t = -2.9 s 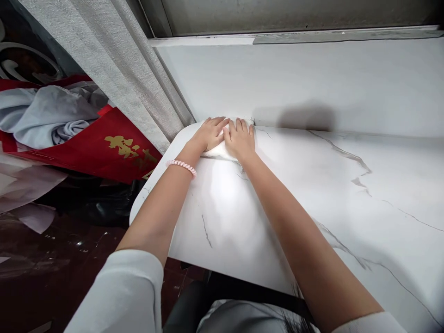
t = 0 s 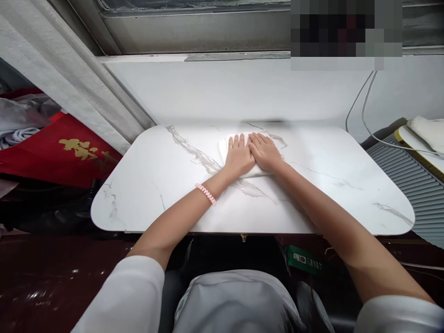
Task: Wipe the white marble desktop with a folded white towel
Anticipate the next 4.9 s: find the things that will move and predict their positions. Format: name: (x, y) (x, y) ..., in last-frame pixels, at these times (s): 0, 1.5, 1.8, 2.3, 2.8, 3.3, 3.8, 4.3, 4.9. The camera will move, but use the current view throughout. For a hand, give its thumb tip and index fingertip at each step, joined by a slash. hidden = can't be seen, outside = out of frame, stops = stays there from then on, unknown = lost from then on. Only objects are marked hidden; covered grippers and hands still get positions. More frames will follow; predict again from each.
folded white towel: (247, 156) (286, 146) (293, 141) (298, 150) (314, 193) (348, 221) (350, 171) (321, 140) (314, 142)
left hand: (252, 149)/(249, 137) (288, 133)/(289, 127) (294, 127)/(294, 122) (303, 138)/(301, 130) (323, 181)/(319, 166) (358, 209)/(351, 187) (356, 160)/(352, 149) (327, 129)/(326, 122) (322, 131)/(318, 123)
right hand: (251, 145)/(249, 137) (293, 135)/(291, 127) (297, 129)/(293, 121) (305, 140)/(301, 131) (324, 183)/(321, 167) (361, 210)/(354, 189) (359, 161)/(351, 149) (331, 128)/(325, 121) (324, 130)/(321, 123)

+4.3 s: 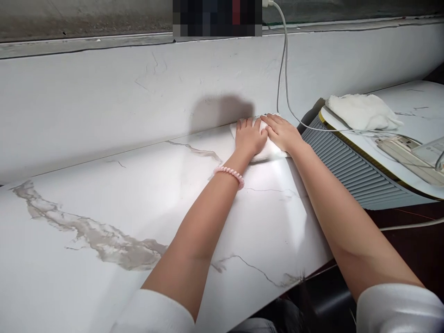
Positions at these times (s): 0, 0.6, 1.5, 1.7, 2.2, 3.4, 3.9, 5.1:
folded white towel: (261, 140) (255, 143) (242, 238) (239, 232) (214, 154) (194, 288) (173, 227) (141, 180)
left hand: (262, 128)/(259, 119) (257, 132)/(252, 121) (248, 226)/(244, 197) (244, 220)/(241, 192) (209, 143)/(211, 131) (190, 277)/(195, 235) (161, 218)/(166, 194) (131, 170)/(137, 155)
right hand: (266, 126)/(259, 117) (260, 129)/(255, 119) (253, 223)/(248, 194) (250, 216)/(244, 190) (217, 141)/(212, 130) (197, 274)/(194, 231) (170, 216)/(168, 189) (138, 170)/(139, 153)

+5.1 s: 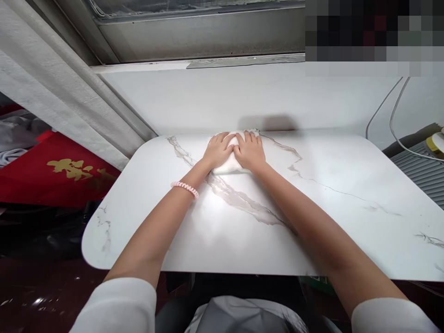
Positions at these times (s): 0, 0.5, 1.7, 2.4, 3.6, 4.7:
folded white towel: (232, 154) (223, 203) (186, 157) (161, 158) (150, 227) (195, 163)
left hand: (232, 144)/(234, 135) (221, 193)/(224, 177) (182, 147)/(188, 139) (157, 150)/(164, 141) (139, 212)/(150, 192) (190, 155)/(193, 145)
right hand: (237, 145)/(237, 134) (224, 196)/(227, 175) (183, 150)/(188, 138) (157, 152)/(165, 140) (140, 211)/(148, 192) (195, 154)/(195, 144)

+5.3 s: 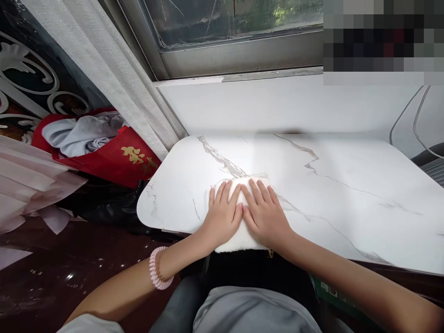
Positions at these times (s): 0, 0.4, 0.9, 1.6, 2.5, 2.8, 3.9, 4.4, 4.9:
folded white towel: (239, 214) (252, 177) (265, 148) (274, 182) (284, 175) (288, 152) (316, 226) (312, 168) (320, 151)
left hand: (238, 203)/(240, 186) (251, 167)/(252, 157) (264, 139)/(266, 133) (274, 171)/(274, 159) (286, 164)/(286, 154) (288, 142)/(287, 135) (321, 214)/(316, 193) (312, 155)/(312, 147) (325, 140)/(323, 135)
right hand: (244, 206)/(241, 186) (257, 169)/(254, 156) (270, 140)/(266, 132) (280, 173)/(276, 159) (291, 166)/(288, 154) (292, 142)/(287, 134) (324, 218)/(317, 195) (316, 156)/(311, 147) (330, 140)/(324, 133)

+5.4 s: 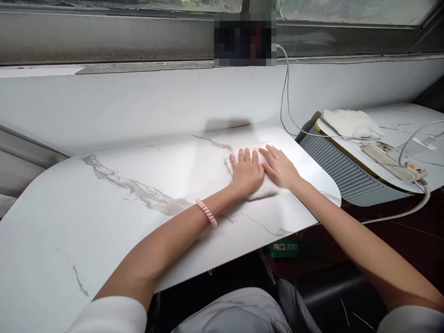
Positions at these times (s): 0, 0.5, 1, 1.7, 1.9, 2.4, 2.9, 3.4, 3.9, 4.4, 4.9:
folded white towel: (253, 176) (300, 205) (291, 171) (262, 140) (262, 144) (266, 195) (254, 203) (225, 155) (218, 149) (216, 196) (195, 228)
left hand: (260, 163)/(255, 151) (305, 197)/(293, 178) (294, 162)/(288, 151) (263, 131)/(260, 125) (263, 135)/(259, 128) (270, 184)/(265, 168) (259, 194)/(255, 176) (224, 146)/(224, 137) (216, 139)/(216, 131) (214, 184)/(215, 169) (189, 218)/(193, 195)
right hand: (261, 162)/(258, 150) (304, 192)/(296, 175) (296, 160)/(289, 148) (266, 130)/(263, 123) (266, 134)/(263, 126) (273, 182)/(270, 166) (260, 189)/(259, 173) (228, 144)/(230, 133) (221, 138)/(222, 128) (220, 183)/(222, 165) (194, 214)/(197, 188)

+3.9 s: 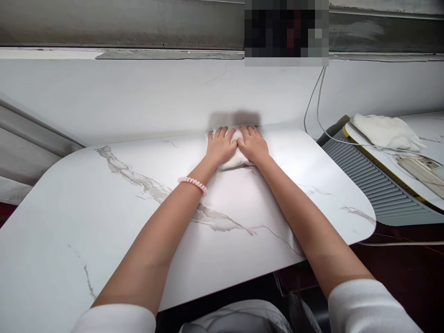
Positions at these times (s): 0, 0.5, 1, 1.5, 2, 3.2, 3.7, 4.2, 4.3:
folded white towel: (235, 150) (232, 201) (210, 237) (192, 162) (187, 157) (127, 174) (94, 173) (54, 249) (55, 268)
left hand: (235, 139)/(235, 130) (233, 189)/(233, 172) (206, 226)/(210, 200) (184, 152)/(187, 140) (180, 147)/(182, 136) (118, 162)/(124, 150) (82, 164)/(91, 152) (42, 235)/(61, 208) (37, 254)/(56, 221)
right hand: (240, 138)/(241, 127) (239, 188)/(241, 168) (212, 222)/(214, 192) (193, 152)/(196, 139) (191, 146)/(191, 136) (125, 159)/(132, 147) (80, 167)/(94, 151) (40, 241)/(61, 207) (37, 259)/(55, 222)

